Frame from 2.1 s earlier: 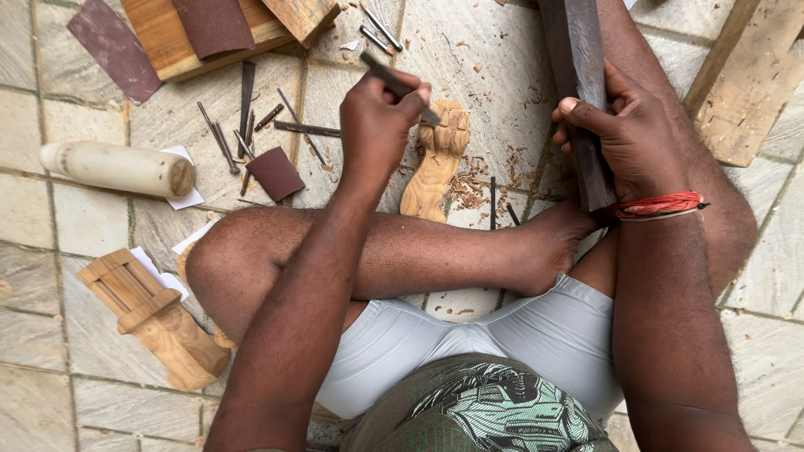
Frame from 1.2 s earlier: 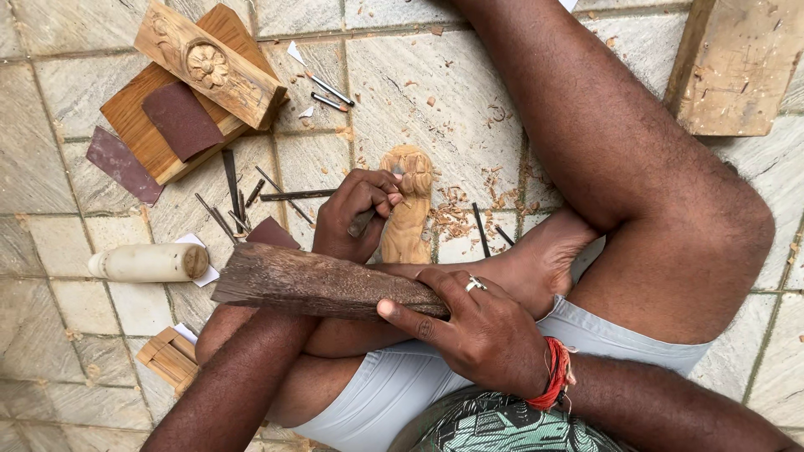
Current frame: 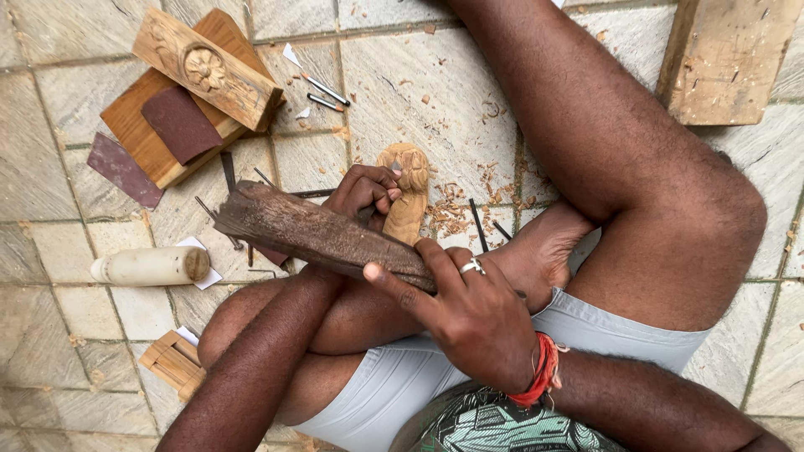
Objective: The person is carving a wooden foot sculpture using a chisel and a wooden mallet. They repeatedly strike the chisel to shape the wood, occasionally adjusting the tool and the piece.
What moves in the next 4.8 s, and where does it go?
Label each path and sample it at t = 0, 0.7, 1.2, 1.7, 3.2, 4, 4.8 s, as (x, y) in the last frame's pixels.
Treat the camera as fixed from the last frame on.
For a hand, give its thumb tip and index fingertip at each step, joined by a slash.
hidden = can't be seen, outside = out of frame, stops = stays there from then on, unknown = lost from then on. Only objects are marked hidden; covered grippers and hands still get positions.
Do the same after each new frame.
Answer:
dark wooden mallet: (324, 235) (320, 232) (295, 247) (341, 177) (379, 147) (525, 131) (525, 132)
wide flat steel chisel: (387, 178) (389, 176) (370, 190) hidden hidden (332, 109) (378, 123)
left hand: (400, 190)/(383, 206) (394, 181)/(378, 198) (389, 181)/(376, 198) (399, 168)/(392, 166) (414, 136)/(406, 126) (355, 94)/(349, 107) (401, 125)/(409, 112)
right hand: (419, 299)/(370, 268) (425, 303)/(369, 263) (411, 299)/(358, 276) (436, 278)/(419, 219) (467, 231)/(442, 172) (529, 177)/(555, 113) (531, 175)/(553, 110)

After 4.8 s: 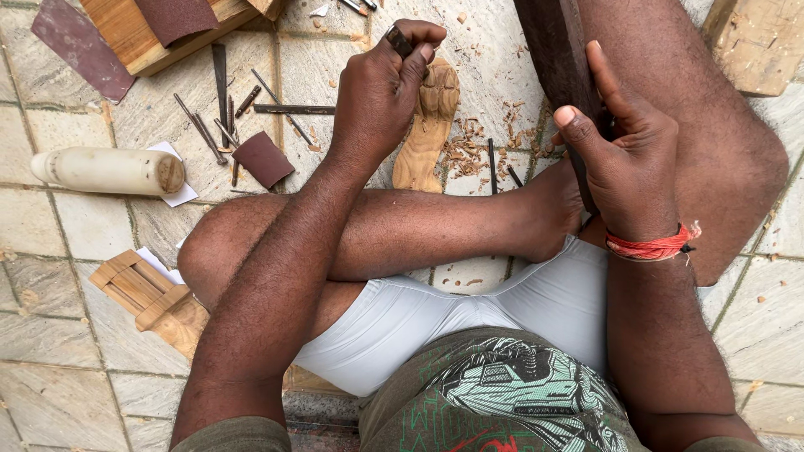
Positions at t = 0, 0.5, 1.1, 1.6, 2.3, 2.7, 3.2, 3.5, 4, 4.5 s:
dark wooden mallet: (559, 69) (548, 58) (461, 51) (469, 52) (550, 51) (588, 32) (576, 12) (581, 12) (580, 12) outside
wide flat steel chisel: (402, 45) (408, 46) hidden hidden (396, 14) (394, 12) outside (412, 4) (346, 63) (356, 83)
narrow dark metal chisel: (491, 166) (491, 166) (491, 166) (491, 166) (491, 166) (491, 166) (491, 166) (491, 166) (491, 166) (511, 130)
left hand: (427, 51)/(436, 38) (431, 52)/(442, 42) (437, 60)/(432, 53) (434, 59)/(430, 52) (416, 38)/(423, 34) (420, 39)/(410, 4) (435, 15)/outside (425, 22)/(425, 3) (346, 103)/(332, 99) (505, 159)/(501, 151)
right hand: (559, 115)/(590, 49) (548, 126)/(587, 60) (500, 140)/(521, 68) (510, 135)/(537, 63) (554, 108)/(590, 46) (573, 104)/(606, 34) (554, 91)/(588, 25) (556, 91)/(583, 30) (554, 91)/(581, 25) (700, 56)/outside

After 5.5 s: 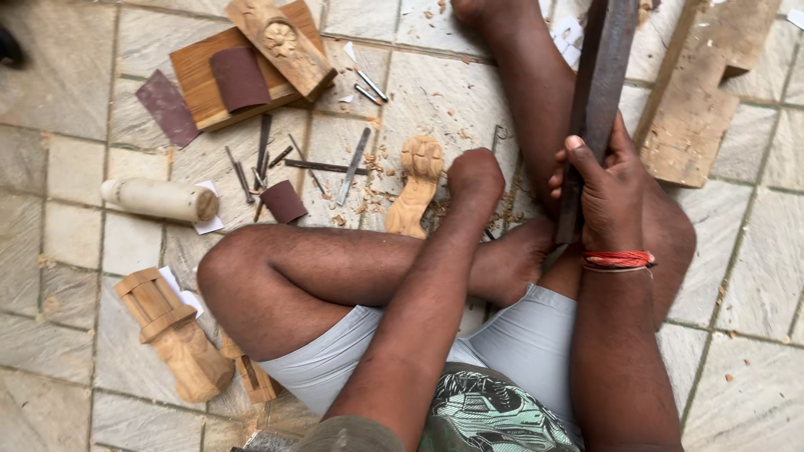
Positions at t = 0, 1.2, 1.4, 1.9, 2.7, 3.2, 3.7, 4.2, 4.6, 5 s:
dark wooden mallet: (598, 94) (487, 48) (457, 55) (494, 54) (471, 72) (502, 81) (500, 85) (508, 87) (506, 77) (506, 85)
narrow dark metal chisel: (495, 141) (409, 86) (409, 88) (413, 92) (416, 93) (410, 90) (425, 97) (430, 96) (411, 95) (412, 97)
left hand: (485, 175)/(484, 173) (418, 123)/(411, 110) (421, 122)/(413, 110) (422, 125)/(414, 110) (421, 126)/(416, 118) (417, 115)/(414, 112) (427, 117)/(429, 109) (427, 120)/(431, 114) (419, 115)/(425, 114) (419, 114)/(425, 112)
right hand: (569, 141)/(598, 101) (465, 89)/(478, 27) (485, 97)/(475, 40) (481, 81)/(489, 52) (504, 128)/(501, 62) (497, 124)/(505, 54) (495, 123)/(506, 54) (522, 141)/(531, 75) (513, 125)/(523, 51) (496, 128)/(519, 60)

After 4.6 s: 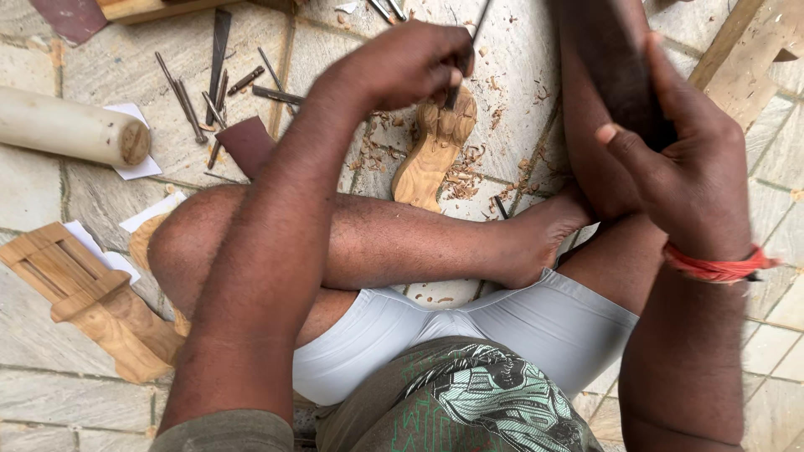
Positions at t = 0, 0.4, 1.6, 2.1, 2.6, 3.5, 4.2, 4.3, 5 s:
dark wooden mallet: (616, 65) (616, 79) (612, 76) (613, 121) (626, 113) (626, 85) (632, 108) (630, 109) (644, 100)
narrow dark metal chisel: (467, 53) (466, 53) (451, 73) (461, 59) (468, 73) (487, 67) (467, 69) (469, 72) (474, 82)
left hand: (458, 73)/(464, 71) (456, 70)/(462, 67) (443, 103)/(434, 98) (470, 86)/(458, 72) (470, 92)/(466, 67) (475, 103)/(474, 76) (464, 86)/(458, 68) (467, 88)/(461, 70) (474, 92)/(473, 66)
right hand: (602, 132)/(657, 36) (586, 136)/(644, 46) (595, 140)/(654, 49) (581, 191)/(622, 122) (590, 144)/(639, 78) (621, 128)/(649, 77) (602, 149)/(652, 63) (598, 147)/(650, 60) (614, 126)/(640, 80)

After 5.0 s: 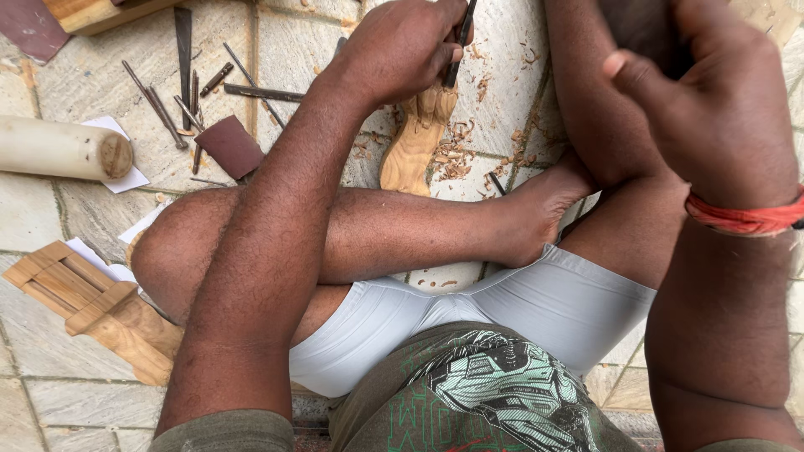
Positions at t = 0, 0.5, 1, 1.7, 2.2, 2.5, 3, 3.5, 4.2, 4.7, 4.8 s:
dark wooden mallet: (643, 31) (610, 26) (602, 33) (630, 87) (606, 88) (537, 69) (520, 63) (474, 74) (577, 72) (552, 77) (553, 79)
narrow dark metal chisel: (461, 40) (463, 40) (463, 34) (443, 40) (455, 38) (461, 40) (462, 66) (449, 51) (429, 29) (443, 45) (449, 50)
left hand: (462, 51)/(458, 22) (463, 53)/(452, 32) (458, 66)/(446, 50) (444, 70)/(433, 42) (448, 74)/(440, 47) (447, 77)/(440, 42) (434, 75)/(443, 57) (430, 77)/(430, 85) (436, 58)/(431, 38) (428, 63)/(433, 44) (426, 64)/(433, 45)
right hand: (611, 67)/(637, 8) (604, 75)/(634, 11) (620, 106)/(648, 24) (601, 147)/(668, 59) (572, 161)/(657, 83) (547, 151)/(603, 95) (540, 158)/(593, 115) (520, 168)/(558, 139) (542, 157)/(626, 114) (536, 163)/(608, 123) (538, 162)/(613, 129)

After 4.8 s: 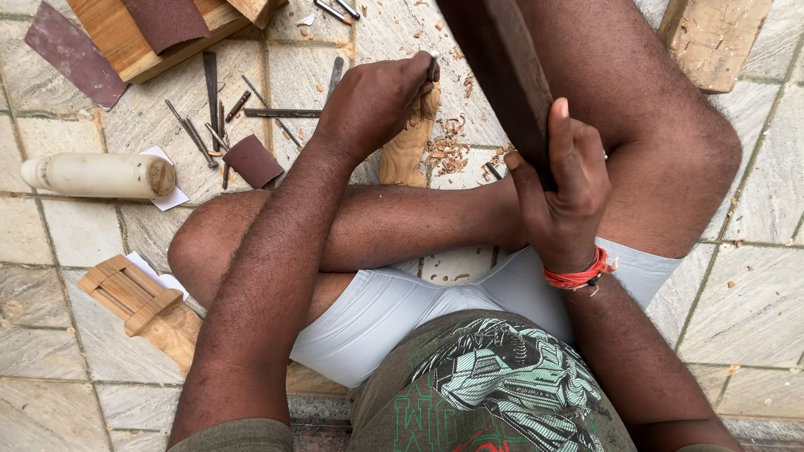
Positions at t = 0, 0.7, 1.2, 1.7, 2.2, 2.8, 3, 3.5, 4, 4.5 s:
dark wooden mallet: (502, 73) (507, 72) (550, 73) (539, 75) (437, 105) (442, 86) (445, 80) (454, 97) (586, 72) (532, 66)
narrow dark metal chisel: (432, 69) (402, 55) (389, 111) (394, 118) (382, 124) (369, 131) (375, 122) (370, 103) (365, 81) (365, 50)
left hand: (414, 84)/(417, 67) (420, 55)/(407, 63) (405, 95)/(399, 77) (410, 100)/(408, 86) (418, 100)/(403, 93) (406, 105)/(419, 112) (416, 102)/(423, 119) (429, 99)/(418, 89) (389, 84)/(386, 68) (373, 67)/(387, 54)
right hand: (511, 150)/(557, 105) (510, 151)/(558, 90) (531, 135)/(589, 72) (524, 137)/(578, 64) (514, 94)/(460, 79) (538, 95)/(530, 48) (533, 102)/(526, 50) (510, 96)/(494, 68) (561, 96)/(570, 44) (524, 100)/(521, 91)

